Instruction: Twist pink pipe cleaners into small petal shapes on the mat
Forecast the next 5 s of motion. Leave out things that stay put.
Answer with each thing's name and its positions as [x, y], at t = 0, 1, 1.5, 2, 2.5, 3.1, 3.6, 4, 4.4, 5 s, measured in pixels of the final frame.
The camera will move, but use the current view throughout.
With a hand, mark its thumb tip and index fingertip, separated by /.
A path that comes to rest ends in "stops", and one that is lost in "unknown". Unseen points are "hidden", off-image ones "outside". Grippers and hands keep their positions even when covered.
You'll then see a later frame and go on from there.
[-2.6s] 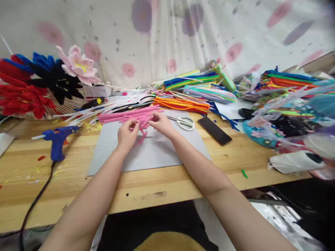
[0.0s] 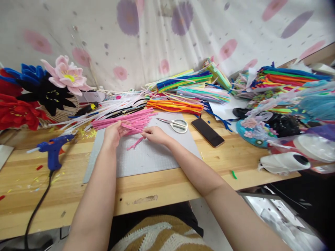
twisted pink pipe cleaner piece: [137, 143] [135, 143] [134, 145] [135, 144] [138, 141] [144, 130] [145, 129] [149, 128] [150, 126] [153, 136]
single pink pipe cleaner: [127, 128] [130, 128] [127, 126] [134, 125] [128, 133] [136, 136] [136, 137] [138, 137] [139, 136] [141, 131]
left hand: [121, 120]/[126, 121] [131, 117]/[131, 119] [129, 115]/[127, 118] [140, 121]/[137, 125] [130, 126]/[129, 128] [141, 133]/[138, 132] [141, 132]/[136, 130] [144, 133]/[140, 130] [144, 135]/[140, 130] [144, 133]/[142, 133]
right hand: [141, 133]/[144, 139] [132, 132]/[136, 139] [130, 131]/[134, 140] [133, 130]/[136, 137] [142, 140]/[142, 140] [148, 128]/[150, 126] [149, 126]/[152, 126] [154, 126]/[155, 123] [154, 126]/[154, 122] [149, 128]/[147, 127]

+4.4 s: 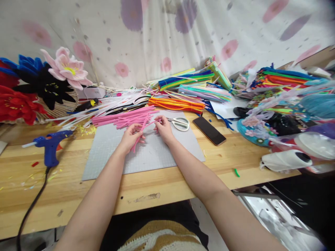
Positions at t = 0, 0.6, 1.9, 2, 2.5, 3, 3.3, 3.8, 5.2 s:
twisted pink pipe cleaner piece: [152, 123] [155, 133] [150, 134] [155, 136] [155, 127] [155, 123] [153, 119] [154, 121] [152, 123]
single pink pipe cleaner: [140, 132] [143, 128] [136, 124] [138, 125] [139, 125] [146, 131] [142, 129] stops
left hand: [146, 132]/[142, 127] [146, 130]/[143, 130] [139, 125]/[136, 122] [141, 126]/[139, 123] [143, 125]/[139, 123] [148, 131]/[146, 129] [145, 128]/[143, 125] stops
right hand: [155, 123]/[156, 120] [151, 125]/[149, 124] [150, 136]/[146, 134] [153, 130]/[147, 126] [156, 121]/[158, 119] [162, 119]/[165, 117] [162, 117]/[161, 116] [162, 121]/[162, 117] [158, 122]/[159, 119]

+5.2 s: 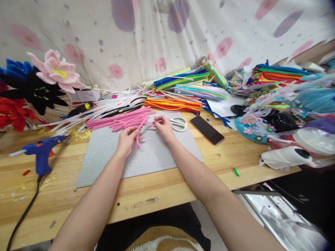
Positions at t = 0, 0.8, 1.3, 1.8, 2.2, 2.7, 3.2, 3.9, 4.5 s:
twisted pink pipe cleaner piece: [148, 124] [144, 134] [142, 134] [143, 135] [143, 133] [144, 133] [139, 131] stops
left hand: [142, 129]/[140, 128] [144, 127]/[142, 129] [141, 127]/[138, 126] [143, 129]/[143, 127] [141, 127]/[139, 127] [143, 128]/[140, 126] [131, 121]/[130, 121] [140, 127]/[139, 127] [141, 127]/[136, 130]
right hand: [155, 123]/[155, 120] [142, 127]/[146, 118] [141, 126]/[139, 126] [140, 125]/[143, 130] [140, 126]/[145, 130] [142, 124]/[145, 128] [145, 133]/[146, 135] [139, 127]/[144, 131] [137, 133]/[141, 127]

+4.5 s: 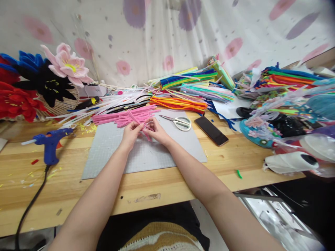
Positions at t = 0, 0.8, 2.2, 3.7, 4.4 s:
twisted pink pipe cleaner piece: [144, 128] [137, 123] [137, 123] [138, 125] [135, 125]
left hand: [146, 123]/[141, 127] [137, 119]/[134, 120] [133, 117]/[129, 120] [136, 120]/[134, 122] [136, 120]/[134, 123]
right hand: [142, 130]/[146, 124] [141, 133]/[144, 131] [144, 127]/[145, 124] [143, 127]/[146, 131] [140, 132]/[146, 137]

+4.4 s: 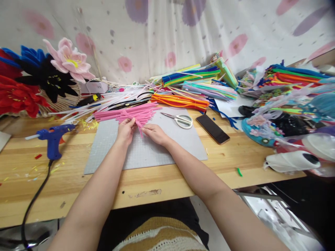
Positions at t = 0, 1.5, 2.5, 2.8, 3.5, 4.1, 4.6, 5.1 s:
twisted pink pipe cleaner piece: [137, 122] [143, 126] [143, 127] [142, 127] [138, 126] [141, 122] [139, 127] [142, 134]
left hand: [138, 117]/[135, 120] [147, 125]/[144, 122] [146, 125]/[141, 118] [145, 121]/[144, 123] [138, 118]/[138, 121] [142, 116]/[144, 119] [140, 119]/[141, 120] [147, 127]/[150, 128]
right hand: [141, 128]/[148, 134] [145, 125]/[146, 126] [144, 127]/[145, 125] [142, 128]/[146, 134] [136, 130]/[138, 134] [140, 128]/[141, 131] [140, 141]/[140, 141] [147, 118]/[150, 120]

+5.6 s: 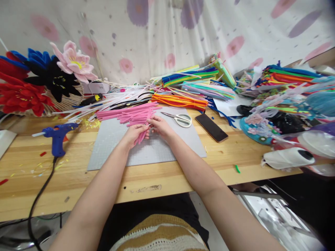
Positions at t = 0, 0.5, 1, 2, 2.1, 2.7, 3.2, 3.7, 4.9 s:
twisted pink pipe cleaner piece: [144, 131] [148, 128] [147, 127] [145, 126] [145, 125] [144, 120] [149, 115] [149, 121] [146, 114]
left hand: [150, 126]/[150, 128] [153, 125]/[152, 127] [149, 122]/[151, 124] [146, 123]/[146, 123] [146, 123]/[146, 123] [147, 117]/[148, 118] [151, 121]/[150, 124] [151, 119]/[152, 120] [147, 113]/[148, 115]
right hand: [147, 120]/[150, 122] [150, 115]/[155, 119] [150, 115]/[153, 119] [147, 120]/[150, 122] [147, 120]/[149, 122] [147, 113]/[150, 116] [151, 117]/[153, 120] [152, 116]/[154, 117] [148, 111]/[150, 116]

